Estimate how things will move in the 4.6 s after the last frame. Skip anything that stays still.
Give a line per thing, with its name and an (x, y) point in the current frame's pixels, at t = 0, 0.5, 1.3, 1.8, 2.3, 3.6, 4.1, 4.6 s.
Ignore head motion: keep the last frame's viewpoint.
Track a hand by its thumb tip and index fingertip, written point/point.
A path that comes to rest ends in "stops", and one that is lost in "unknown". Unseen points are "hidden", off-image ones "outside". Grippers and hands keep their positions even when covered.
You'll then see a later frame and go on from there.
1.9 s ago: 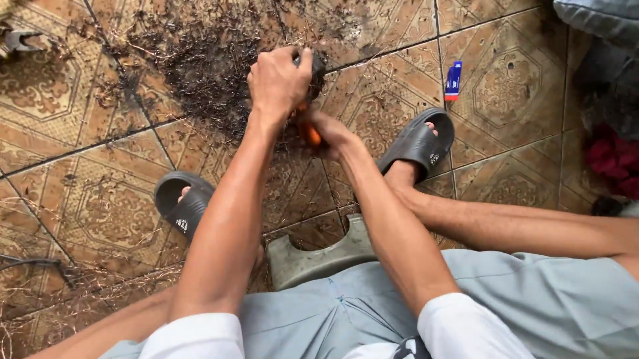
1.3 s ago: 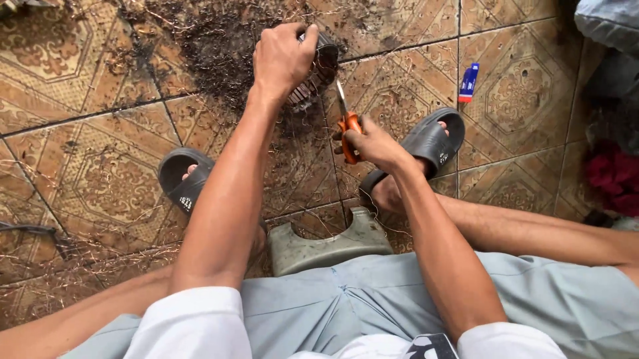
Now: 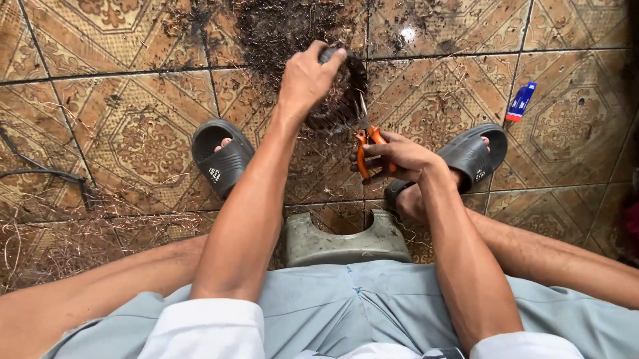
orange-handled needle-nose pliers: (366, 135) (371, 122) (355, 129) (377, 120) (357, 124) (349, 118) (350, 106) (356, 135)
metal motor stator with copper windings: (337, 86) (354, 77) (351, 77) (345, 74) (340, 79) (342, 82) (340, 84) (343, 79)
left hand: (341, 50)/(336, 60) (382, 51)/(353, 37) (376, 48)/(354, 44) (362, 43)/(342, 33) (360, 43)/(340, 29) (357, 48)/(342, 44) (347, 45)/(326, 58) (353, 34)/(328, 47)
right hand: (365, 149)/(361, 140) (366, 136)/(363, 131) (355, 146)/(353, 137) (379, 127)/(371, 128) (352, 133)/(352, 134) (348, 127)/(342, 125) (350, 123)/(348, 117) (352, 141)/(347, 141)

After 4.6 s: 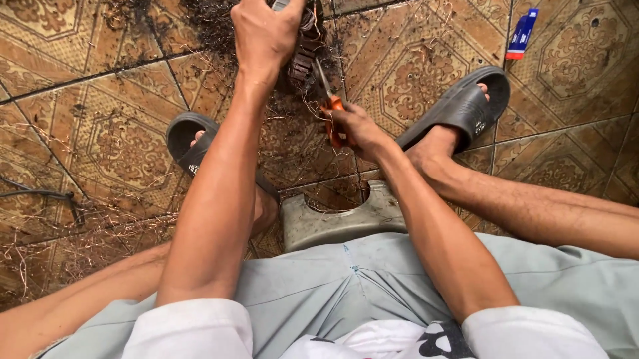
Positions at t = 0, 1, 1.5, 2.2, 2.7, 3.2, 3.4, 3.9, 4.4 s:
orange-handled needle-nose pliers: (332, 104) (357, 145) (383, 96) (379, 100) (393, 88) (386, 101) (376, 103) stops
left hand: outside/(276, 6) outside outside/(305, 2) outside outside outside stops
right hand: (329, 111)/(325, 112) (359, 150)/(363, 151) (375, 110)/(391, 111) (372, 113)/(384, 116) (386, 104)/(393, 108) (376, 112)/(390, 115) (371, 114)/(381, 118) (370, 115)/(377, 120) (369, 108)/(374, 122)

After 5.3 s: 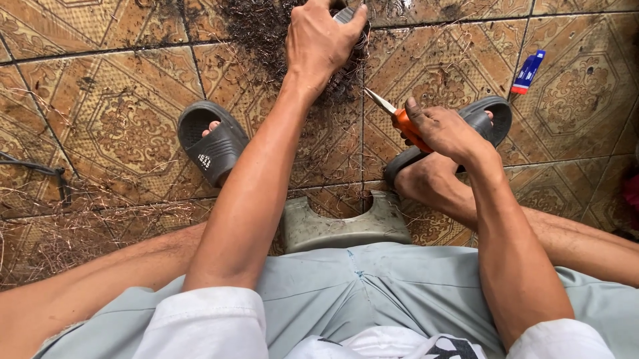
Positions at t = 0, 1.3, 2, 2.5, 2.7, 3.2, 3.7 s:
orange-handled needle-nose pliers: (398, 117) (417, 87) (379, 96) (375, 105) (381, 98) (386, 97) (381, 92)
metal motor stator with copper windings: (345, 52) (345, 52) (347, 50) (356, 50) (358, 48) (358, 51) (353, 51)
left hand: (363, 6)/outside (365, 9)/outside (364, 8)/(342, 1) (376, 9)/(359, 2) (381, 13)/(363, 11) (376, 14)/(356, 17) (371, 13)/(355, 19)
right hand: (405, 98)/(426, 135) (413, 87)/(417, 112) (391, 85)/(378, 110) (374, 105)/(377, 130) (376, 104)/(392, 125) (398, 88)/(377, 104) (394, 83)/(372, 100)

